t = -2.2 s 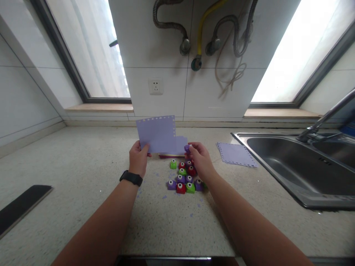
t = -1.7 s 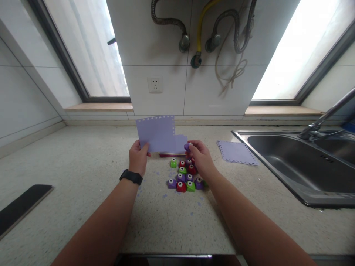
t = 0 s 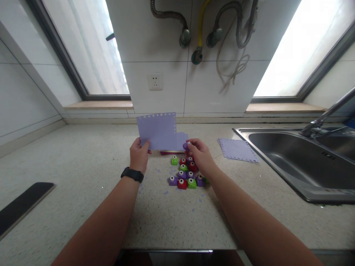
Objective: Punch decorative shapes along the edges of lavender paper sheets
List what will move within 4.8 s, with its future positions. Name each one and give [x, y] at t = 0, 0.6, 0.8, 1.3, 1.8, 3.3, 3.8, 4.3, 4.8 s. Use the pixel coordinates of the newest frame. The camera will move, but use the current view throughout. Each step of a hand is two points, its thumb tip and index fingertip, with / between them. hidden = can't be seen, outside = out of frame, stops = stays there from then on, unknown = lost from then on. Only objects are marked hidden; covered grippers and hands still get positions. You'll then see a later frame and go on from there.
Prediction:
right hand: [187, 143]/[186, 143] [186, 144]/[186, 143] [186, 144]/[186, 143] [186, 144]/[185, 144] [185, 146]/[184, 144] [183, 148]/[182, 146] [183, 148]/[182, 146] stops

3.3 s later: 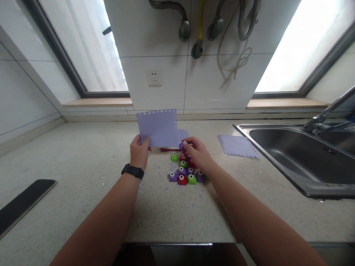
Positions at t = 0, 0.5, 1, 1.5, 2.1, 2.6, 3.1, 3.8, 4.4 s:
purple craft punch: [183, 146] [182, 146] [182, 146] [182, 147] [183, 145] [189, 141] [187, 139] [188, 139] [186, 141]
right hand: [183, 144]/[182, 143] [183, 145]/[182, 143] [182, 145]/[181, 144] [181, 146]/[181, 144] [182, 145]/[183, 143] [190, 137]/[190, 137] [188, 138]/[188, 136] [189, 137]/[190, 136] [185, 142]/[187, 137]

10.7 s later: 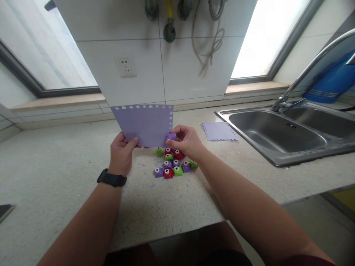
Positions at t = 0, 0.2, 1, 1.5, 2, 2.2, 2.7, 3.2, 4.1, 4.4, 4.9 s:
lavender paper sheet with punched edges: [145, 126] [141, 130] [143, 131] [145, 125] [141, 124] [138, 123] [135, 122] stops
purple craft punch: [171, 139] [171, 141] [172, 140] [176, 129] [174, 129] [172, 132] [159, 150] [155, 160] [156, 163] stops
left hand: [139, 138]/[136, 132] [138, 138]/[133, 135] [140, 139]/[136, 138] [138, 138]/[138, 135] [135, 135]/[134, 133] [134, 135]/[132, 132] [131, 134]/[129, 132] stops
right hand: [165, 142]/[172, 136] [166, 148]/[172, 139] [169, 147]/[172, 138] [176, 126]/[174, 131] [171, 130]/[171, 127] [169, 132]/[169, 131] [156, 152]/[157, 150] [154, 160]/[157, 159] [168, 139]/[167, 141] [164, 144]/[163, 142] [159, 154]/[160, 150]

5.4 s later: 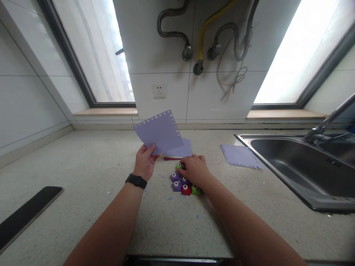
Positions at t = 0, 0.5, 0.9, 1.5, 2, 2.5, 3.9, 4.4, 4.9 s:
lavender paper sheet with punched edges: [159, 134] [164, 137] [167, 138] [166, 138] [167, 140] [168, 142] [170, 145] stops
green craft punch: [180, 166] [192, 147] [195, 144] [193, 147] [189, 151] [189, 152] [188, 156] stops
left hand: [156, 146]/[153, 143] [160, 148]/[157, 144] [162, 149]/[159, 145] [162, 149]/[159, 144] [162, 149]/[159, 145] [162, 149]/[159, 145] [162, 150]/[160, 145] stops
right hand: [178, 169]/[181, 167] [190, 149]/[190, 142] [197, 143]/[197, 139] [191, 148]/[191, 142] [187, 154]/[188, 145] [186, 157]/[189, 148] [185, 159]/[187, 153] stops

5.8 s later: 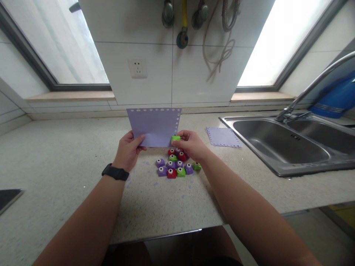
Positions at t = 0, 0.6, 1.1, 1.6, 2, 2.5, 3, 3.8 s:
lavender paper sheet with punched edges: [154, 127] [150, 130] [142, 160] [139, 164] [135, 168] [141, 165] [139, 162] [144, 123]
green craft punch: [175, 140] [176, 142] [173, 153] [166, 160] [173, 161] [176, 152] [177, 151] [180, 134]
left hand: [145, 136]/[144, 132] [145, 137]/[142, 134] [144, 145]/[144, 136] unknown
right hand: [171, 143]/[176, 138] [170, 149]/[176, 140] [173, 157]/[175, 153] [169, 159]/[173, 168] [169, 161]/[174, 164] [172, 157]/[177, 153] [173, 156]/[177, 150] [177, 133]/[178, 137]

